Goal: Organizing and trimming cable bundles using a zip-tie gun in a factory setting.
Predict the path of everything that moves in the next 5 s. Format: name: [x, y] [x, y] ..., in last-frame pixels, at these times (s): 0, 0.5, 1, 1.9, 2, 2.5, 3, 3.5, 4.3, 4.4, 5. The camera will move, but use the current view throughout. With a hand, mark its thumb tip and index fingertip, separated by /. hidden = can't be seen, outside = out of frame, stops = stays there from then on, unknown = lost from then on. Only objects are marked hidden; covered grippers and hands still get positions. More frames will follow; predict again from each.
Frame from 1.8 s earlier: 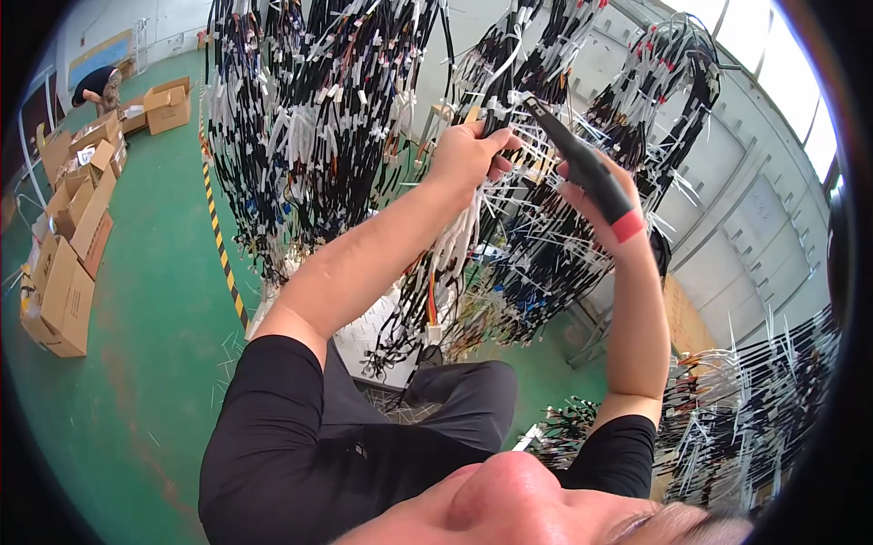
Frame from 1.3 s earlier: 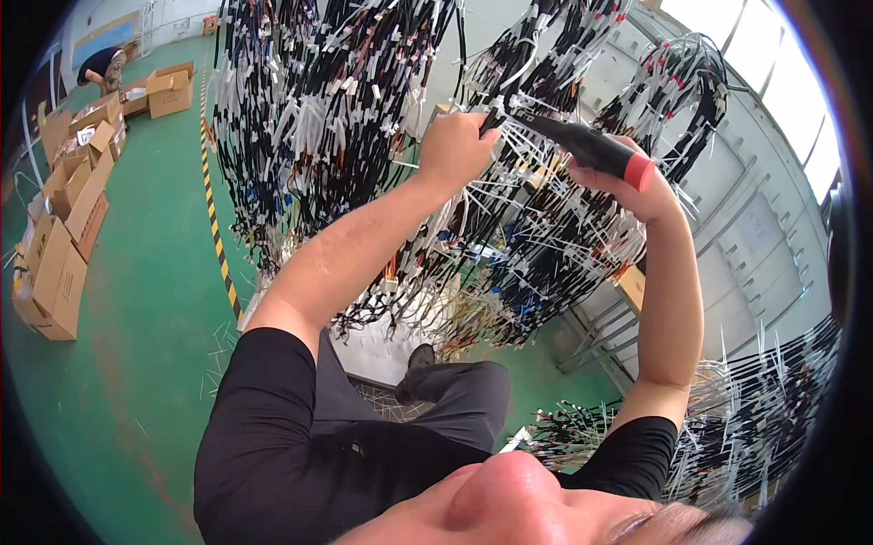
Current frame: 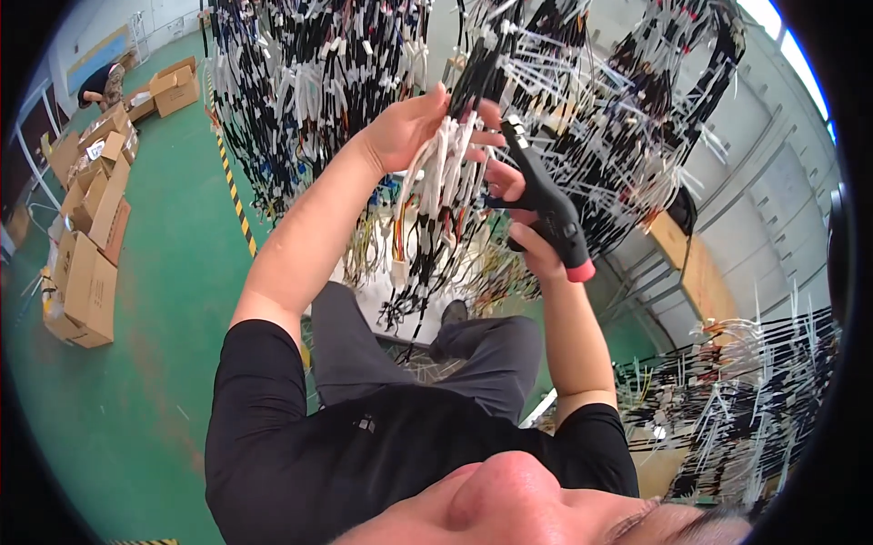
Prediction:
black zip-tie gun with red cap: [544, 202] [512, 217] [505, 171] [534, 183] [539, 186] [556, 197] [553, 203] [565, 235] [594, 255] [612, 241] [638, 113]
black cable bundle with white sleeves: [452, 143] [428, 134] [409, 128] [482, 159] [485, 161] [507, 166] [502, 172] [505, 169] [470, 161] [467, 160] [459, 147]
left hand: [440, 79]/[494, 102] [414, 163]/[432, 149] [401, 176]/[396, 173] [399, 135]/[389, 98] [428, 136]/[428, 109] [458, 151]/[469, 133] [474, 161]/[490, 145] [512, 197]/[538, 195] [484, 202]/[481, 194] [484, 198]/[480, 190] [467, 184]/[449, 161]
right hand: [514, 232]/[508, 192] [474, 227]/[483, 200] [475, 182]/[474, 158] [524, 199]/[461, 171] [530, 200]/[472, 166] [542, 211]/[496, 166] [532, 217]/[502, 176] [528, 229]/[535, 204] [561, 248]/[584, 220] [584, 238]/[602, 213] [616, 135]/[616, 103]

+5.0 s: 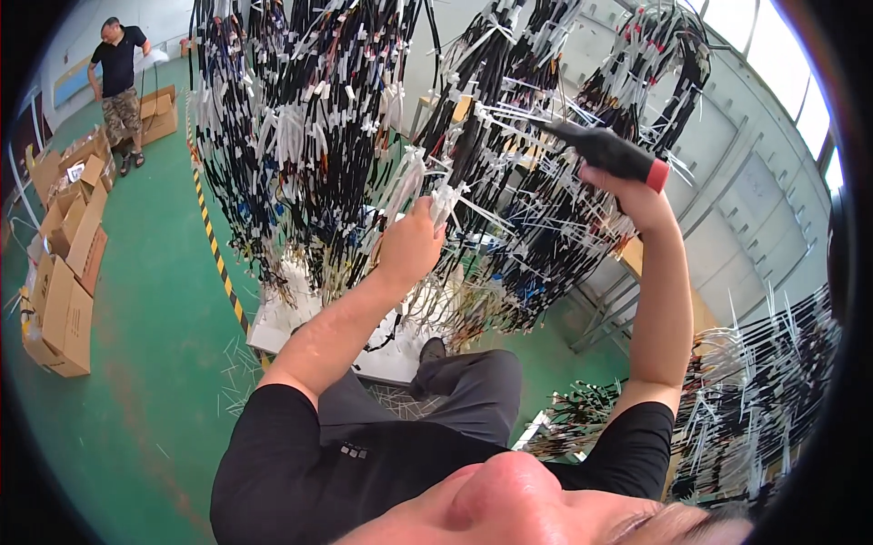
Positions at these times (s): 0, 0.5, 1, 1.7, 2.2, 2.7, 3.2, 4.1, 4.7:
black zip-tie gun with red cap: [604, 150] [578, 116] [569, 109] [555, 169] [587, 120] [557, 123] [587, 108] [580, 110] [566, 120]
left hand: [442, 227]/[425, 204] [443, 231]/[428, 211] [435, 226]/[428, 214] [440, 225]/[432, 209] [440, 227]/[424, 197] [438, 228]/[425, 203] [439, 230]/[429, 206] [441, 206]/[453, 223] [440, 202]/[437, 224]
right hand: [583, 173]/[583, 142] [566, 149]/[561, 121] [559, 145]/[554, 115] [574, 147]/[558, 129] [570, 152]/[558, 127] [573, 120]/[556, 88] [568, 127]/[560, 100] [573, 146]/[563, 119] [554, 149]/[556, 128]

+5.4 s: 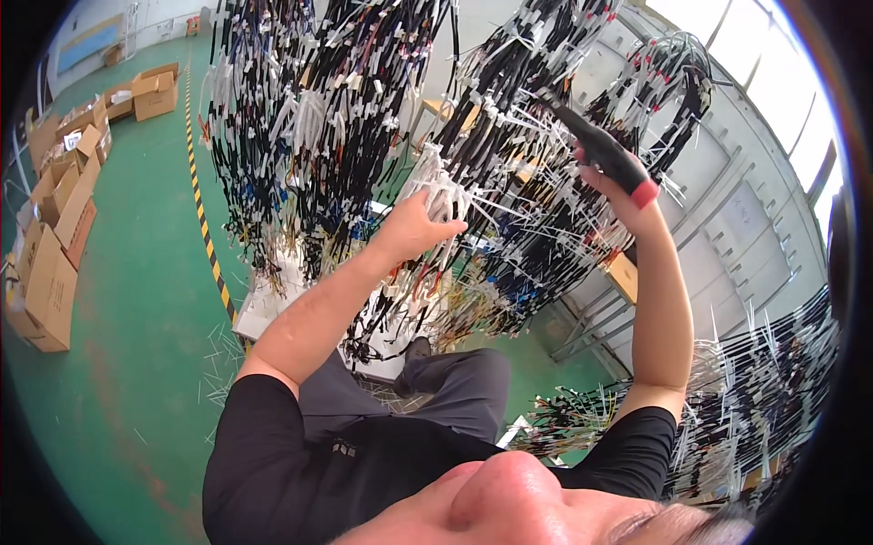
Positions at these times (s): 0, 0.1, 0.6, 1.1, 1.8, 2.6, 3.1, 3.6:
black zip-tie gun with red cap: [603, 151] [601, 153] [582, 141] [565, 177] [613, 144] [580, 118] [560, 174] [560, 159]
black cable bundle with white sleeves: [442, 188] [441, 189] [439, 193] [440, 193] [434, 191] [422, 186] [429, 189] [411, 176]
left hand: [460, 227]/[436, 201] [457, 225]/[438, 204] [454, 225]/[438, 209] [448, 226]/[434, 208] [437, 226]/[439, 217] [423, 228]/[422, 214] [428, 230]/[425, 218] [389, 212]/[393, 214]
right hand: [579, 172]/[579, 143] [582, 174]/[577, 147] [571, 170]/[562, 147] [563, 182]/[570, 177] [597, 165]/[588, 141] [574, 147]/[562, 120] [558, 176]/[559, 170] [535, 165]/[537, 140]

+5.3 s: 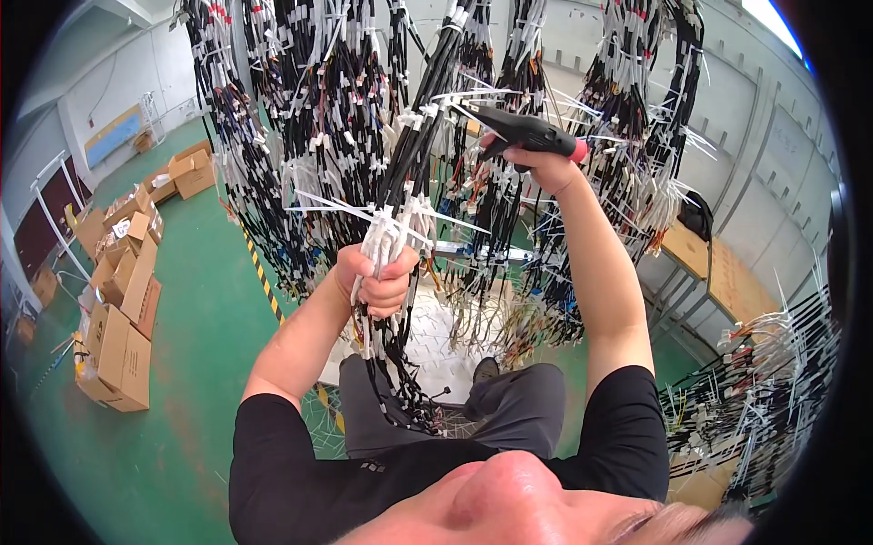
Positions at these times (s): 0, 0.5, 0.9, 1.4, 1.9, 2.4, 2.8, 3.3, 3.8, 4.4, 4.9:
black zip-tie gun with red cap: [527, 134] [529, 138] [552, 133] [537, 193] [568, 238] [550, 268] [556, 241] [550, 275] [530, 286] [492, 289] [541, 223]
black cable bundle with white sleeves: [390, 229] [391, 230] [399, 230] [411, 234] [429, 236] [425, 234] [424, 232] [425, 232] [417, 236] stops
left hand: [363, 269]/[379, 272] [373, 269]/[384, 272] [389, 271]/[393, 270] [408, 274]/[411, 271] [437, 271]/[446, 264] [431, 273]/[435, 268] [426, 271]/[432, 268] [436, 276]/[430, 271] [423, 277]/[419, 272] [398, 268]/[406, 276] [388, 269]/[398, 276]
right hand: [504, 154]/[491, 124] [515, 164]/[498, 131] [535, 162]/[512, 123] [545, 188]/[535, 160] [550, 264]/[537, 234] [544, 286]/[527, 259] [544, 268]/[527, 239] [544, 279]/[545, 266] [535, 279]/[540, 265] [510, 263]/[497, 244] [519, 248]/[508, 216]

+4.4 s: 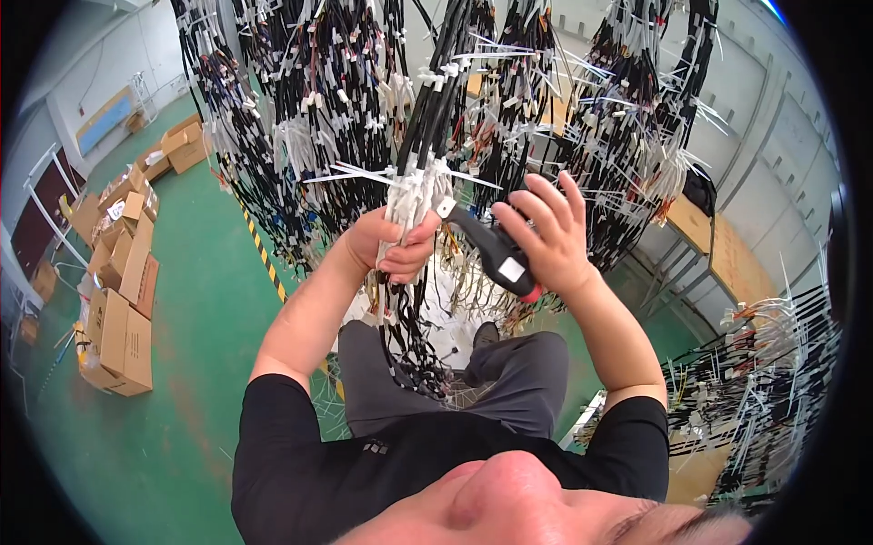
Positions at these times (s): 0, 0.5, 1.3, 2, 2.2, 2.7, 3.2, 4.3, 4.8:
black zip-tie gun with red cap: [495, 252] [547, 184] [533, 219] [522, 231] [532, 226] [516, 236] [532, 192] [523, 176] [527, 188]
left hand: [396, 230]/[404, 239] [384, 231]/[396, 239] [395, 233]/[401, 242] [401, 224]/[420, 241] [397, 226]/[411, 240] [432, 239]/[441, 215] [397, 216]/[418, 219] [409, 214]/[423, 207] [421, 221]/[435, 223]
right hand: [515, 225]/[501, 205] [524, 209]/[512, 176] [522, 220]/[504, 192] [524, 217]/[512, 192] [513, 245]/[496, 205] [521, 226]/[518, 209] [503, 209]/[499, 178] [501, 199]/[484, 166] [502, 201]/[483, 173]

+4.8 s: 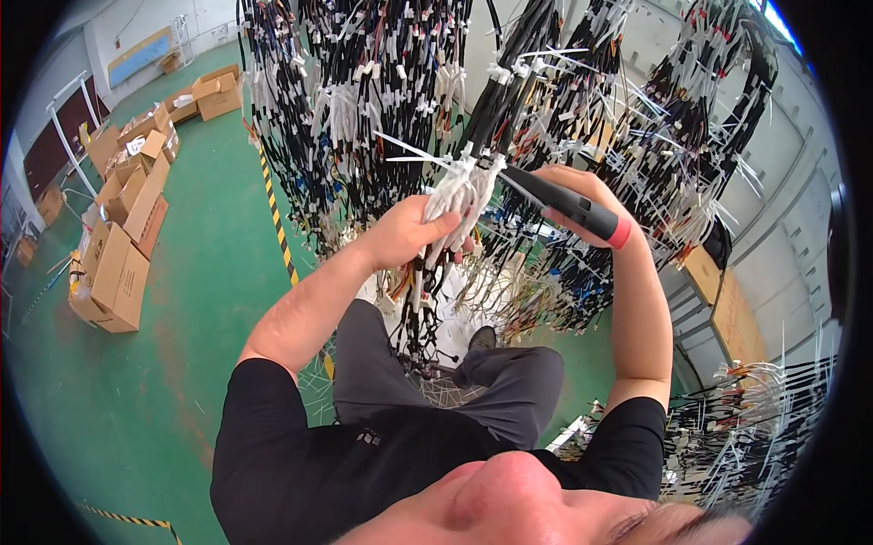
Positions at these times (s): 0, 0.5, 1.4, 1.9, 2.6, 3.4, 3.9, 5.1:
black zip-tie gun with red cap: [570, 206] [565, 229] [567, 236] [554, 261] [596, 280] [607, 232] [623, 207] [620, 224]
black cable bundle with white sleeves: [465, 183] [472, 187] [482, 190] [479, 191] [506, 199] [499, 186] [499, 187] [497, 194]
left hand: [460, 215]/[471, 220] [470, 226]/[478, 231] [462, 247]/[488, 238] [450, 215]/[498, 228] [511, 256]/[518, 243] [507, 235]/[488, 214] [509, 240]/[493, 228] [501, 251]/[490, 232]
right hand: [544, 213]/[531, 181] [545, 231]/[543, 207] [543, 242]/[545, 215] [558, 262]/[571, 236] [566, 293]/[574, 251] [585, 256]/[580, 211] [608, 245]/[597, 215] [597, 245]/[592, 225]

